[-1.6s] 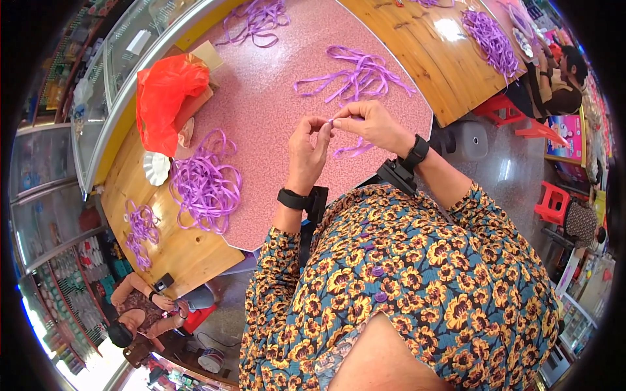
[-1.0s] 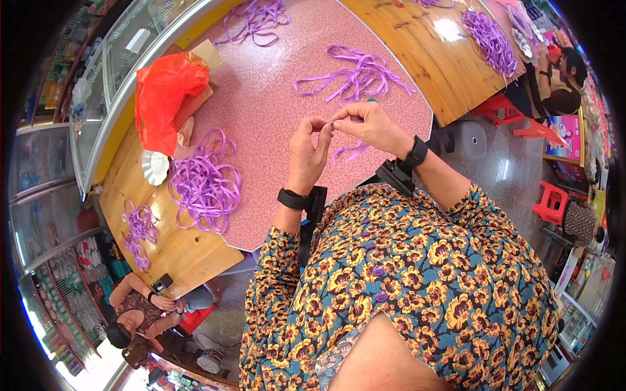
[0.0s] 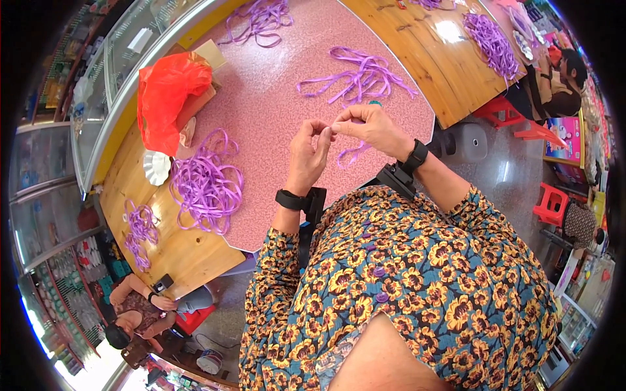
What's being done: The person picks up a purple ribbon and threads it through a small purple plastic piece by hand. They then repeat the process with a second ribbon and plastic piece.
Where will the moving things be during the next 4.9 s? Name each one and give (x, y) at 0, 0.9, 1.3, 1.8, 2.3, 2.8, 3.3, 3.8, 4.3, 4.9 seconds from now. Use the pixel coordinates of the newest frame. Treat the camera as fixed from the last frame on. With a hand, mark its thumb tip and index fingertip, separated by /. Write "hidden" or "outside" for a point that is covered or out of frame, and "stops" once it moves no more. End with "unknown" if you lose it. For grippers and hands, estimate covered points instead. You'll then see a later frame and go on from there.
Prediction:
purple ribbon with plastic clasp ends: (353, 152) (356, 148) (360, 144) (385, 105) (348, 136) (351, 139) (356, 142) (358, 149) (358, 153) (355, 141)
left hand: (329, 130)/(326, 128) (324, 138)/(320, 140) (352, 146)/(350, 139) (321, 127)/(325, 128) (268, 159)/(267, 161) (312, 127)/(314, 129) (303, 130)/(305, 129) (324, 138)/(328, 130) (319, 139)/(326, 131) (329, 122)/(324, 118)
right hand: (337, 126)/(337, 126) (347, 125)/(353, 127) (357, 122)/(357, 127) (470, 68)/(459, 65) (427, 96)/(426, 87) (335, 126)/(333, 119) (331, 112)/(326, 109) (329, 118)/(330, 128) (327, 121)/(324, 127) (340, 103)/(331, 108)

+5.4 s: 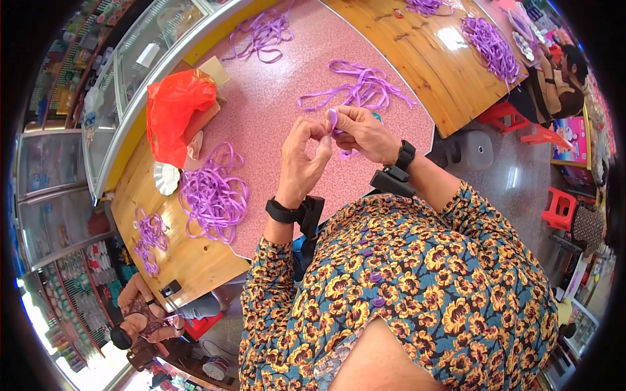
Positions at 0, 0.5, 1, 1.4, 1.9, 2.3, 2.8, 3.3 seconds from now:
left hand: (328, 137)/(325, 131) (320, 129)/(321, 127) (325, 129)/(319, 123) (322, 129)/(317, 123) (324, 130)/(319, 117) (319, 131)/(315, 126) (320, 132)/(320, 128) (322, 134)/(322, 131)
right hand: (334, 112)/(334, 128) (331, 130)/(326, 124) (331, 121)/(331, 118) (330, 126)/(327, 127) (332, 117)/(329, 124) (331, 124)/(326, 126) (332, 128)/(327, 122) (338, 129)/(334, 129)

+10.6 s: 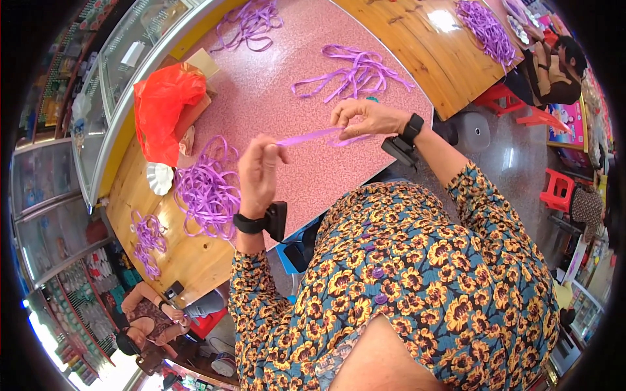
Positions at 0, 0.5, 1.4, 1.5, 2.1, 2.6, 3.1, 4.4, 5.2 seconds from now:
purple ribbon with plastic clasp ends: (321, 135) (315, 125) (343, 151) (344, 149) (313, 138) (305, 146) (287, 149) (334, 153) (335, 166)
left hand: (277, 146)/(280, 152) (248, 148)/(247, 142) (330, 143)/(330, 136) (321, 143)/(319, 137) (207, 181)/(205, 179) (315, 159)/(321, 149) (318, 118)/(332, 110) (283, 133)/(288, 131) (268, 163)/(272, 157)
right hand: (343, 141)/(344, 133) (351, 119)/(348, 124) (338, 133)/(343, 141) (345, 131)/(349, 138) (430, 103)/(430, 110) (388, 114)/(377, 111) (365, 135)/(357, 125) (363, 85)/(356, 81) (380, 200)/(380, 198)

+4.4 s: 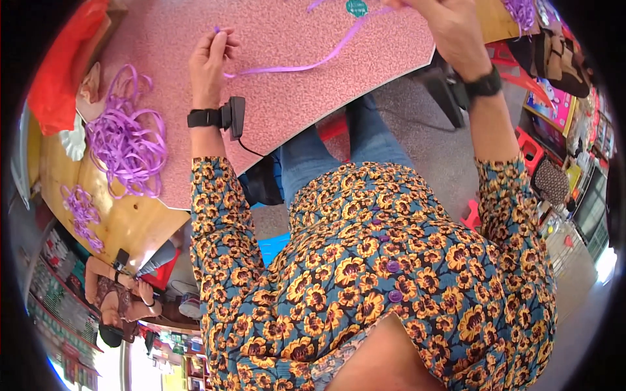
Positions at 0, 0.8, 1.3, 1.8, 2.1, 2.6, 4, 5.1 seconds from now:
purple ribbon with plastic clasp ends: (308, 67) (294, 77) (338, 71) (333, 63) (330, 51) (270, 52) (270, 39) (292, 40)
left hand: (224, 36)/(232, 32) (201, 80)/(206, 70) (219, 72)/(222, 68) (220, 75)/(225, 70) (219, 72)/(225, 62) (207, 50)/(213, 40) (190, 44)/(197, 39) (216, 26)/(223, 28)
right hand: outside (347, 119)/(344, 115) (331, 65)/(326, 60) (330, 52)/(324, 46) (334, 55)/(328, 46) (330, 77)/(323, 80) (309, 221)/(297, 222) (389, 155)/(378, 152)

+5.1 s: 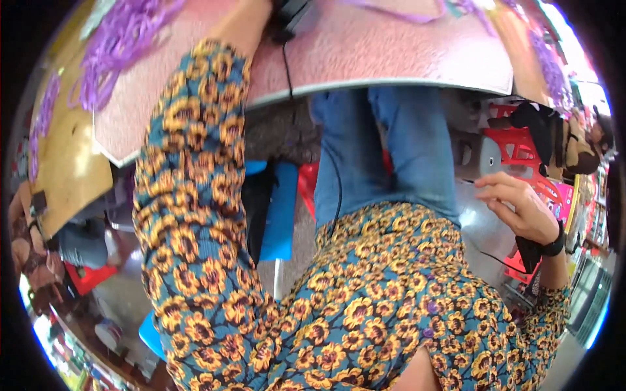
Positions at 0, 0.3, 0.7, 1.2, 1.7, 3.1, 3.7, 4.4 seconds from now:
purple ribbon with plastic clasp ends: (411, 18) (433, 22) (429, 21) (405, 17) (413, 13) (443, 16) (441, 15) (433, 15)
right hand: (500, 205)/(490, 197) (526, 104)/(514, 97) outside outside outside outside outside outside

